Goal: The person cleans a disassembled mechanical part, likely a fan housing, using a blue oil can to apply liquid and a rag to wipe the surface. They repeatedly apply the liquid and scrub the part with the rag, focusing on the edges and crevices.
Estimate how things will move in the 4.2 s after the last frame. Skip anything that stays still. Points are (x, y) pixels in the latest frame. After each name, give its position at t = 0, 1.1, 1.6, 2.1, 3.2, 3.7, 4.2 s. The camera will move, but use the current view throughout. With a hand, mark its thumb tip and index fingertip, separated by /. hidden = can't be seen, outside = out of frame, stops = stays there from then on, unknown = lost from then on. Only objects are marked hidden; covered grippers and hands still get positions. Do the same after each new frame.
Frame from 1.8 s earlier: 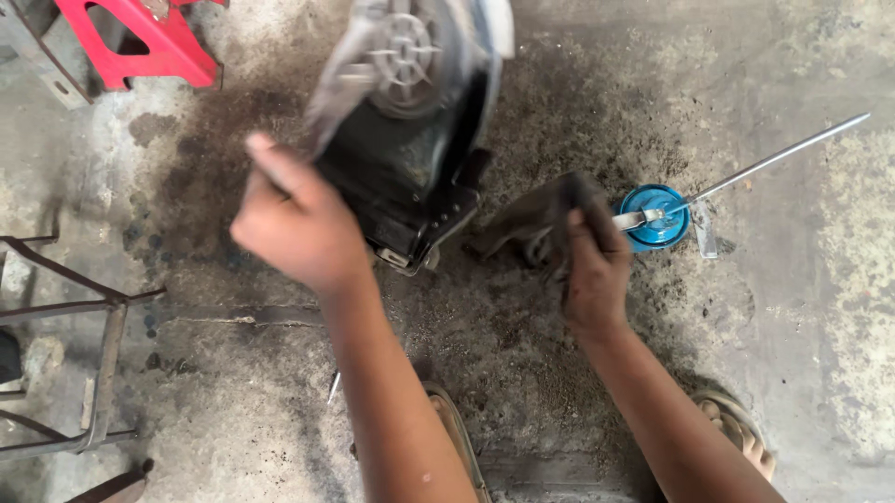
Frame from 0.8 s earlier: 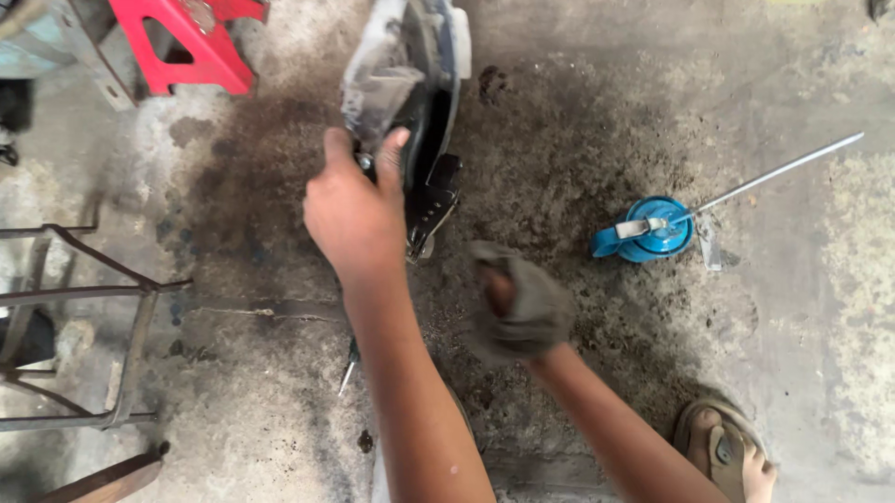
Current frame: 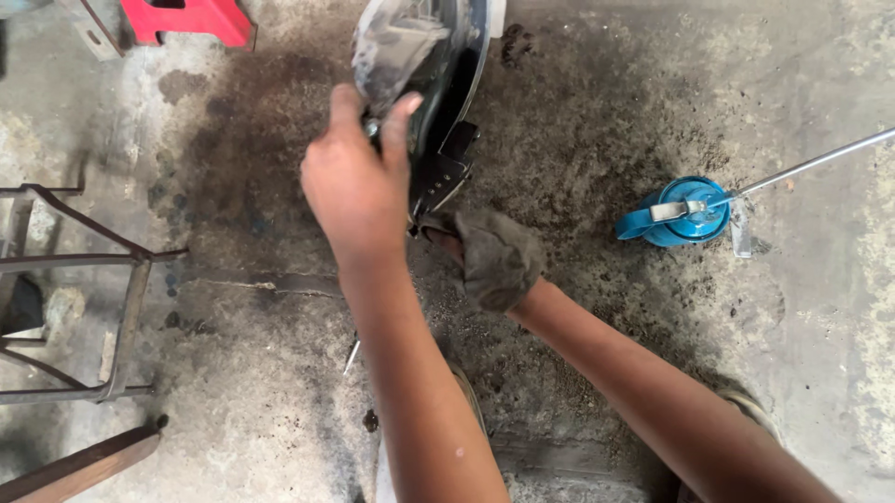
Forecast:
black and grey fan housing: (431, 91) (481, 84) (488, 81) (489, 73) (533, 70) (550, 72) (561, 68)
dirty grey rag: (492, 257) (525, 246) (526, 246) (524, 247) (521, 234) (518, 227) (539, 274)
left hand: (416, 92)/(369, 105) (466, 104)/(418, 104) (472, 104)/(425, 100) (472, 106)/(422, 100) (532, 87)/(461, 80) (554, 94)/(486, 86) (555, 80)/(484, 80)
right hand: (432, 246)/(427, 221) (479, 236)/(474, 200) (488, 233)/(484, 199) (470, 239)/(465, 214) (515, 190)/(503, 195) (514, 177)/(499, 188) (518, 248)/(520, 225)

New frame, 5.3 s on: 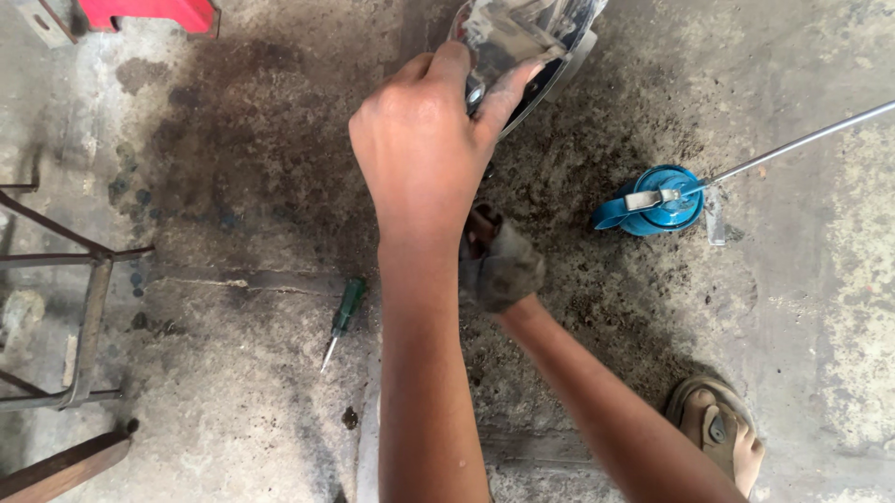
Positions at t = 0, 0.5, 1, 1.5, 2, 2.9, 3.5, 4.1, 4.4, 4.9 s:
black and grey fan housing: (523, 49) (521, 47) (535, 75) (540, 79) (527, 84) (508, 98) (480, 108) (463, 115) (513, 105) (469, 147)
dirty grey rag: (503, 265) (500, 265) (530, 267) (515, 256) (520, 255) (524, 254) (502, 278) (496, 267) (519, 281) (539, 303)
left hand: (530, 70)/(456, 80) (537, 73)/(462, 76) (532, 63)/(459, 72) (534, 65)/(461, 74) (518, 56)/(445, 76) (486, 52)/(421, 67) (431, 50)/(379, 80) (406, 64)/(352, 110) (466, 92)/(400, 110) (384, 126)/(342, 150)
right hand: (460, 227)/(463, 229) (456, 238)/(458, 231) (503, 228)/(504, 210) (478, 213)/(475, 197) (482, 219)/(483, 204) (489, 220)/(494, 198) (447, 254)/(447, 240) (442, 256)/(438, 238) (450, 266)/(448, 239) (494, 269)/(496, 248)

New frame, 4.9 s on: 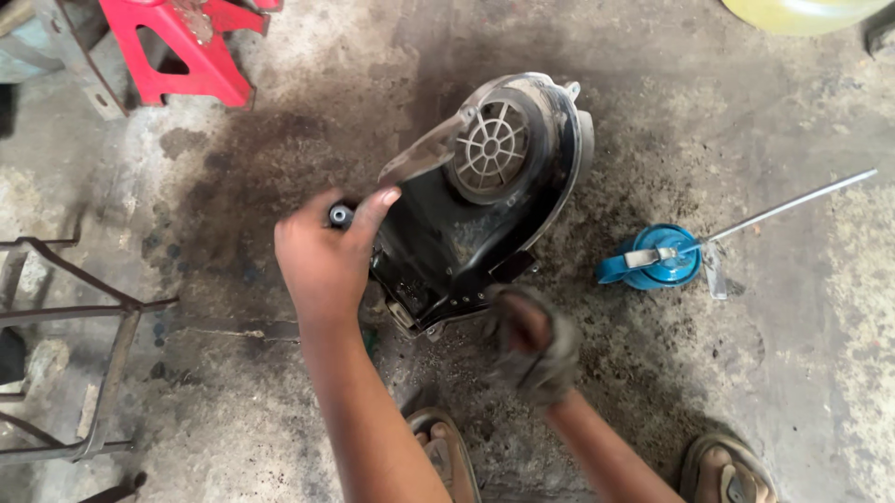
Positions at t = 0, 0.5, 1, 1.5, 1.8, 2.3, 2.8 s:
black and grey fan housing: (470, 207) (465, 207) (432, 218) (436, 207) (461, 188) (459, 236) (514, 206)
dirty grey rag: (538, 349) (533, 305) (518, 293) (474, 278) (482, 278) (469, 308) (500, 267)
left hand: (396, 190)/(359, 210) (389, 197)/(351, 228) (345, 209)/(319, 226) (349, 186)/(327, 211) (396, 161)/(353, 188) (452, 194)/(390, 190) (518, 197)/(467, 178)
right hand: (496, 316)/(497, 297) (530, 282)/(522, 264) (514, 270)/(508, 275) (437, 309)/(427, 315) (462, 291)/(459, 286) (497, 286)/(489, 280) (475, 289)/(475, 276)

